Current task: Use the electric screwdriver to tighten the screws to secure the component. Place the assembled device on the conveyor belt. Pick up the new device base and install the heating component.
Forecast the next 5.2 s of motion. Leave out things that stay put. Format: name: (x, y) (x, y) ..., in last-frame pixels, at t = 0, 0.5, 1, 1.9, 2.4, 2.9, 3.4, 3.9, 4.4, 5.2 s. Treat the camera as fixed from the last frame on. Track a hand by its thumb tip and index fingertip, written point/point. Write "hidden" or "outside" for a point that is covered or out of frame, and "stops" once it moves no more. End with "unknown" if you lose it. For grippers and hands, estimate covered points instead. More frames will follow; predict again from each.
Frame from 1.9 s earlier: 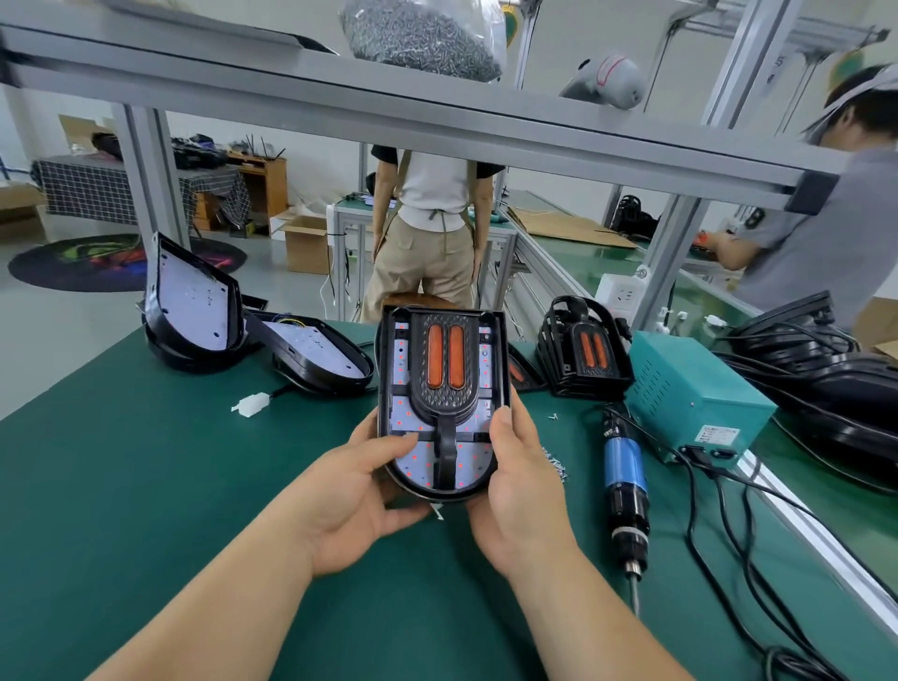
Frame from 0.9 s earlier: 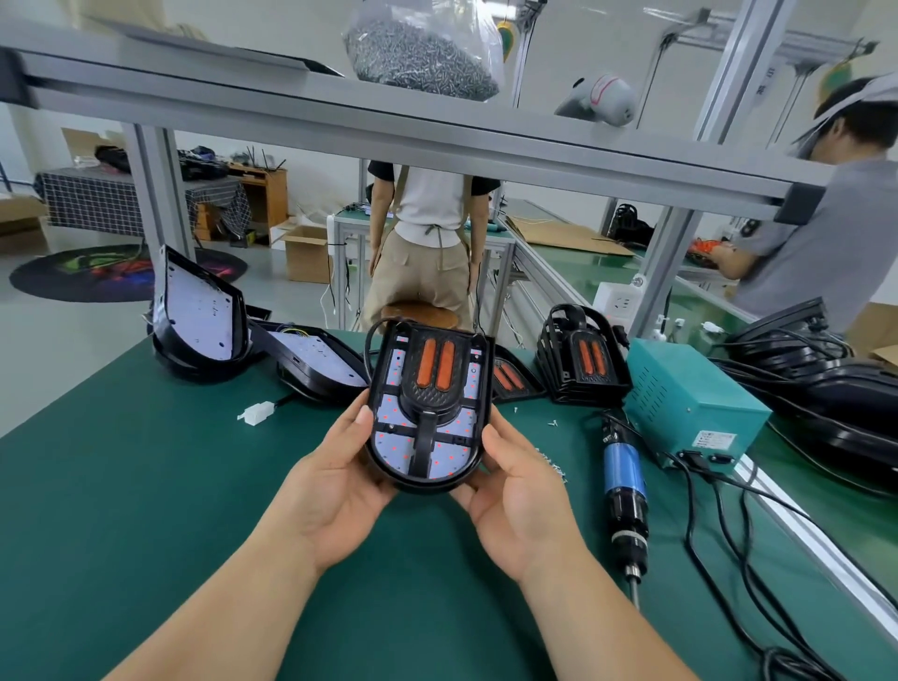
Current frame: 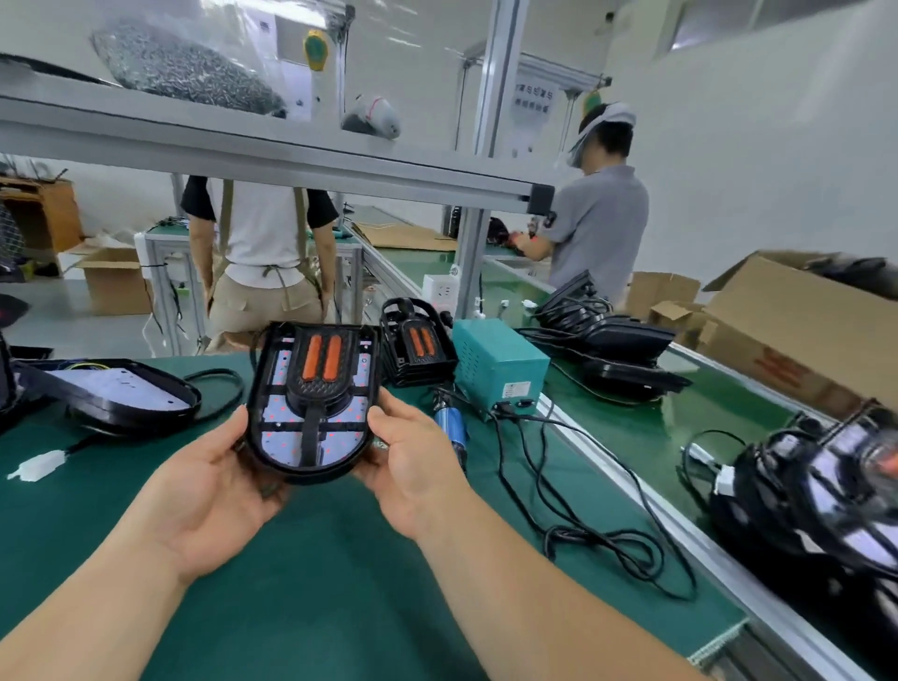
assembled black lamp unit with orange strips: (314, 400) (574, 402) outside outside outside outside outside hidden hidden hidden
black lamp base with white LED board and cable: (115, 395) (115, 395) (115, 395) (115, 395) (115, 395) (115, 395) (115, 395) (115, 395) (115, 395) (126, 374)
left hand: (254, 409)/(299, 406) (503, 390)/(546, 399) (810, 400)/(857, 430) outside outside outside (724, 376)/(708, 345) (323, 408)/(309, 386) (180, 456)/(156, 443) (140, 415)/(144, 412)
right hand: (361, 414)/(339, 386) (601, 431)/(595, 399) outside outside outside outside (768, 393)/(779, 363) (367, 399)/(368, 388) (241, 464)/(238, 464) (228, 443)/(249, 427)

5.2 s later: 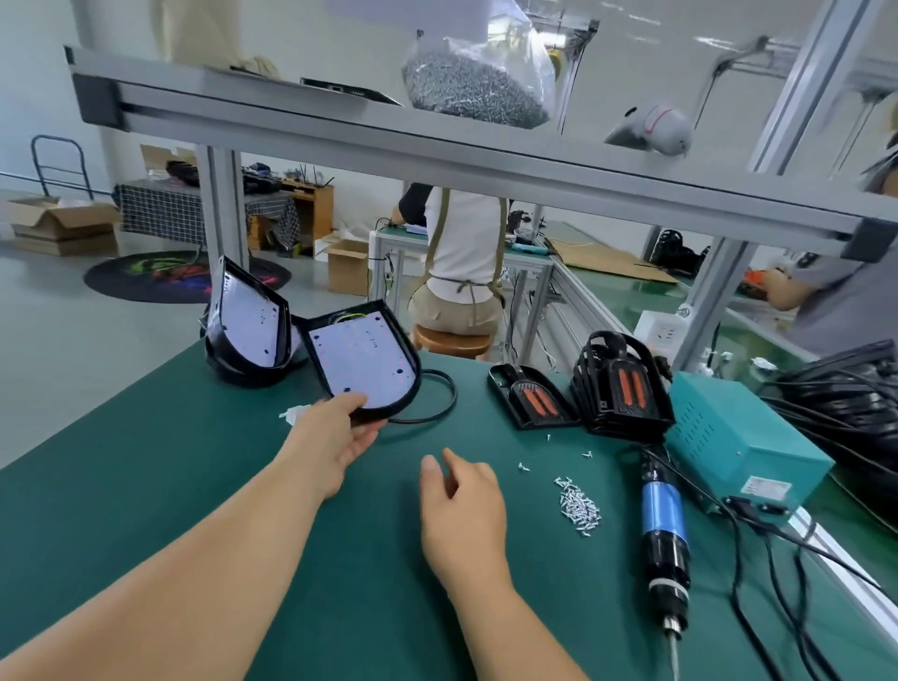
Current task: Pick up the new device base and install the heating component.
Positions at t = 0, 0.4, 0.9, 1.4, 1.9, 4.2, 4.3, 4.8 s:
black lamp base with white LED board and cable: (361, 361) (439, 422) (395, 473) (383, 534) (415, 553) (409, 539) (411, 538) (420, 539)
left hand: (363, 399)/(365, 397) (422, 495)/(433, 462) (300, 383)/(331, 411) (350, 392)/(383, 438) (368, 395)/(423, 454) unknown
right hand: (429, 452)/(445, 438) (486, 433)/(457, 436) (462, 441)/(424, 472) (427, 440)/(405, 470) (430, 427)/(425, 459) (427, 433)/(459, 446) (431, 434)/(455, 440) (446, 430)/(451, 427)

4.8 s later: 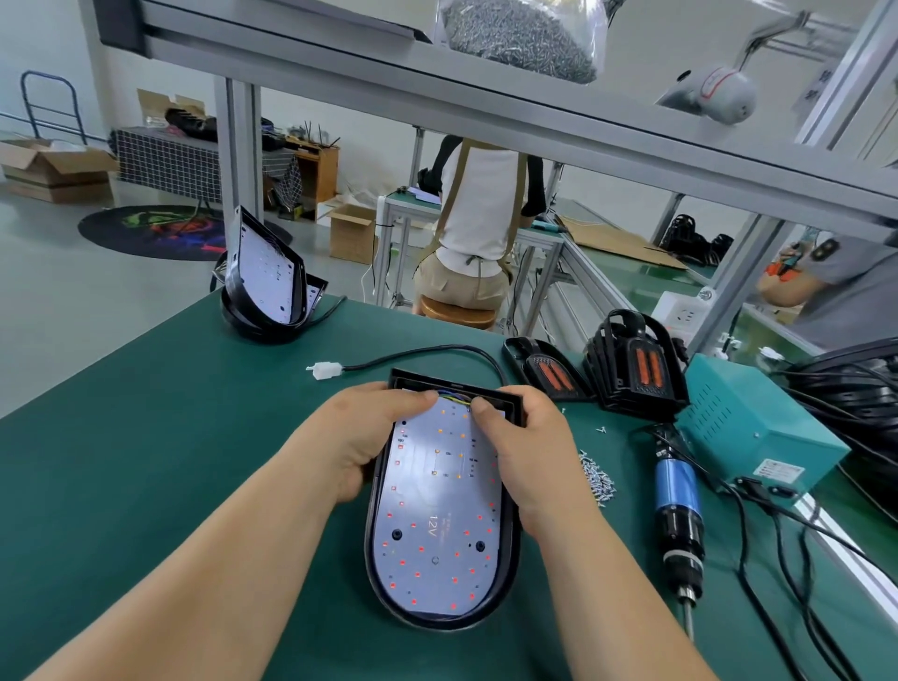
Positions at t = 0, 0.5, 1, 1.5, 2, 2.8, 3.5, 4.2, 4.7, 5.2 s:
black lamp base with white LED board and cable: (445, 500) (443, 495) (454, 473) (438, 454) (453, 447) (436, 442) (440, 442) (438, 435) (443, 431) (479, 404)
black cover frame with two orange strips: (547, 371) (547, 371) (547, 371) (535, 358) (536, 362) (479, 353) (442, 429) (441, 424) (445, 420) (482, 394)
left hand: (435, 404)/(438, 411) (431, 401)/(421, 420) (431, 444)/(437, 424) (410, 427)/(419, 401) (419, 392)/(442, 382) (399, 367)/(437, 380) (410, 373)/(434, 369) (435, 416)/(420, 351) (435, 405)/(405, 342) (474, 473)/(460, 418)
right hand: (473, 396)/(479, 393) (470, 394)/(479, 387) (490, 382)/(500, 379) (525, 388)/(529, 387) (543, 394)/(552, 388) (544, 321)/(558, 300) (481, 354)/(468, 347) (441, 423)/(444, 409) (443, 424)/(451, 406) (472, 411)/(480, 401)

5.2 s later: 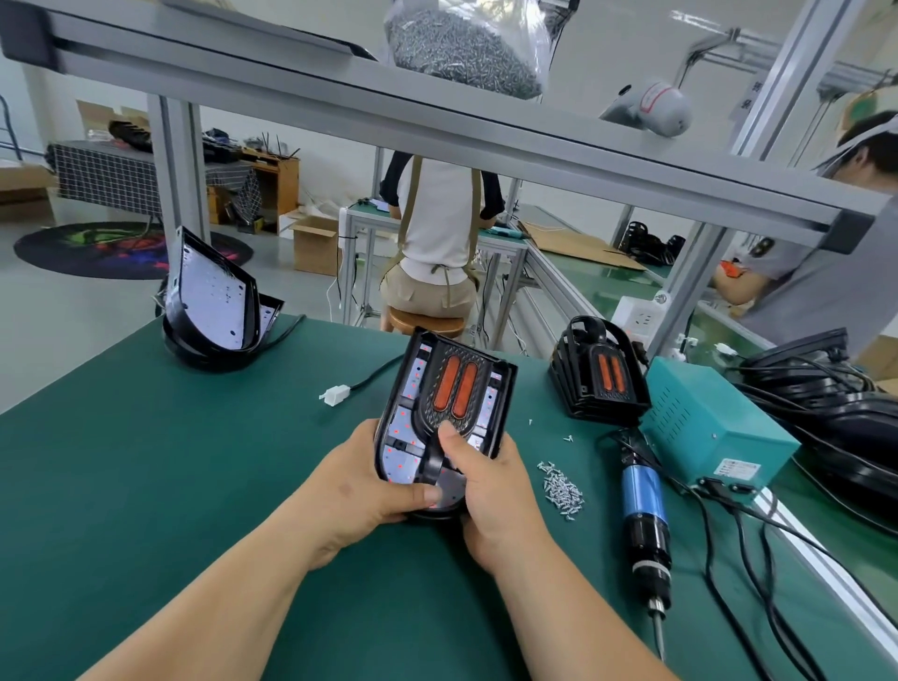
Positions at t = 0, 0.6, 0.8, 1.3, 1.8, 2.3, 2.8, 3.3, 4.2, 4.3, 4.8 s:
black lamp base with white LED board and cable: (442, 424) (437, 414) (404, 433) (414, 458) (404, 487) (378, 497) (399, 479) stops
black cover frame with two orange strips: (445, 414) (439, 406) (406, 423) (414, 448) (406, 475) (379, 485) (402, 466) stops
left hand: (438, 499)/(424, 440) (436, 501)/(434, 434) (391, 430)/(394, 401) (415, 426)/(415, 417) (370, 384)/(414, 424) (356, 400)/(388, 429) (403, 455)/(416, 457) stops
right hand: (435, 433)/(444, 420) (407, 466)/(457, 418) (383, 497)/(432, 422) (434, 426)/(422, 425) (427, 440)/(413, 449) (383, 489)/(384, 474) (404, 467)/(398, 449) stops

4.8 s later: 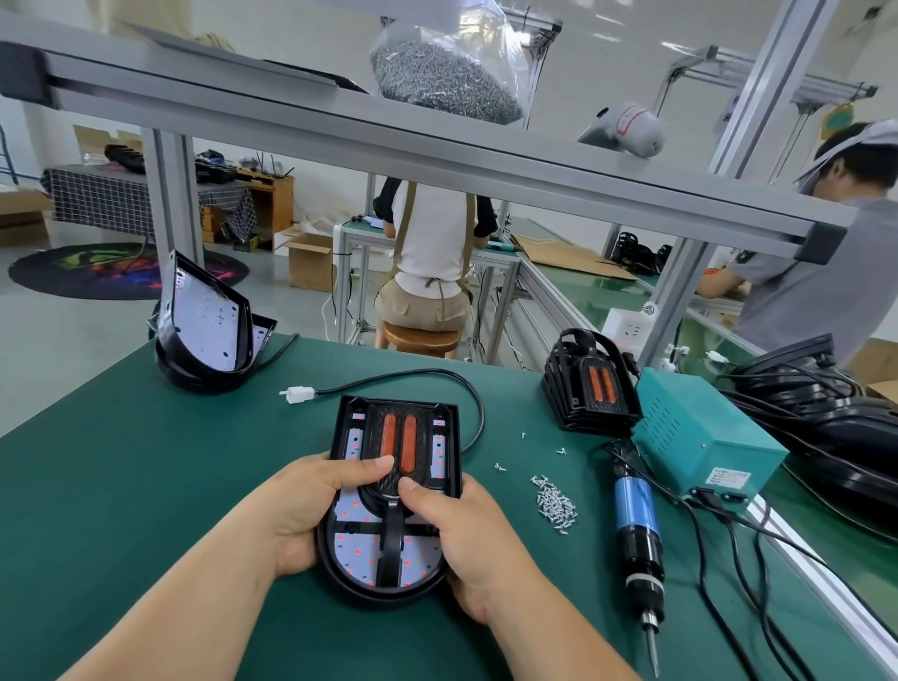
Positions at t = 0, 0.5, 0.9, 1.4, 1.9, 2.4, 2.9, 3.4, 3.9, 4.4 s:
black lamp base with white LED board and cable: (391, 497) (391, 497) (391, 498) (390, 499) (390, 499) (389, 499) (393, 507) (377, 492) (379, 492) (397, 474)
black cover frame with two orange strips: (394, 486) (394, 486) (394, 487) (391, 486) (391, 486) (390, 487) (393, 496) (377, 481) (378, 481) (398, 463)
left hand: (394, 476)/(407, 482) (394, 476)/(407, 480) (394, 476)/(407, 481) (395, 477)/(404, 473) (396, 477)/(405, 478) (392, 478)/(403, 477) (394, 452)/(412, 476) (380, 447)/(386, 461) (377, 444)/(390, 463) (398, 482)/(403, 471)
right hand: (395, 488)/(391, 474) (394, 487)/(392, 475) (393, 487)/(394, 474) (395, 486)/(385, 476) (397, 486)/(387, 475) (393, 490)/(393, 475) (410, 461)/(399, 466) (366, 524)/(389, 479) (370, 526)/(399, 472) (380, 493)/(398, 464)

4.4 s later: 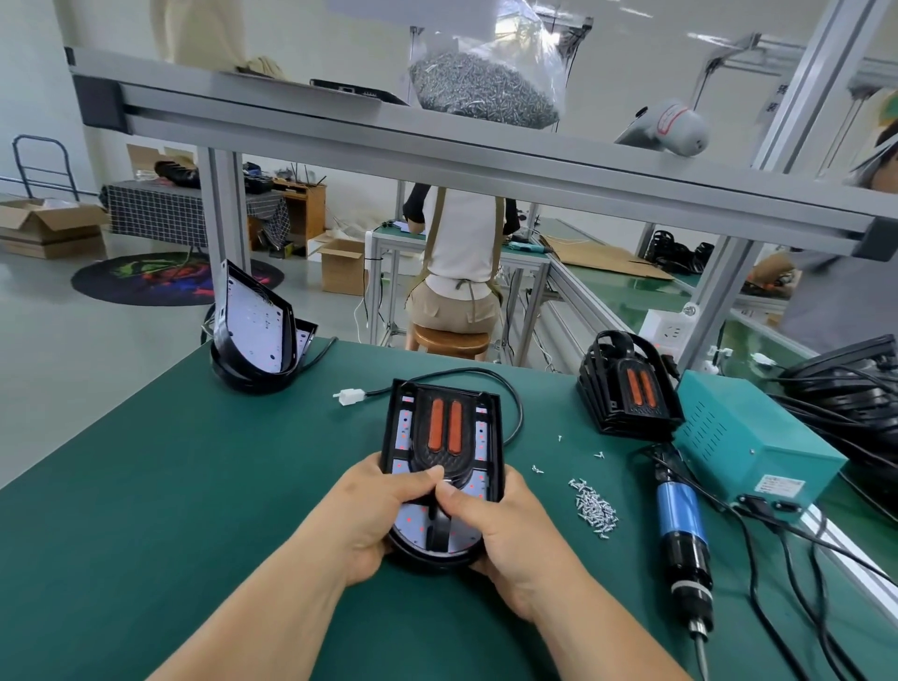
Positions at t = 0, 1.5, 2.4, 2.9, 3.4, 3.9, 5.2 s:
black lamp base with white LED board and cable: (441, 473) (462, 519) (495, 540) stops
black cover frame with two orange strips: (442, 462) (468, 508) (533, 543) stops
blue and black electric screwdriver: (685, 541) (695, 484) (692, 490) (755, 490) (758, 494) (752, 496) (700, 494)
left hand: (439, 481)/(443, 471) (417, 483)/(385, 432) (441, 476)/(395, 393) (568, 476)/(574, 459) (596, 517)/(581, 508) (581, 476)/(599, 493) (534, 479)/(545, 464)
right hand: (424, 492)/(439, 463) (671, 440)/(671, 448) (706, 418)/(698, 433) (816, 448)/(770, 437) (815, 458)/(761, 443) (807, 460)/(753, 446) (768, 448)/(723, 458)

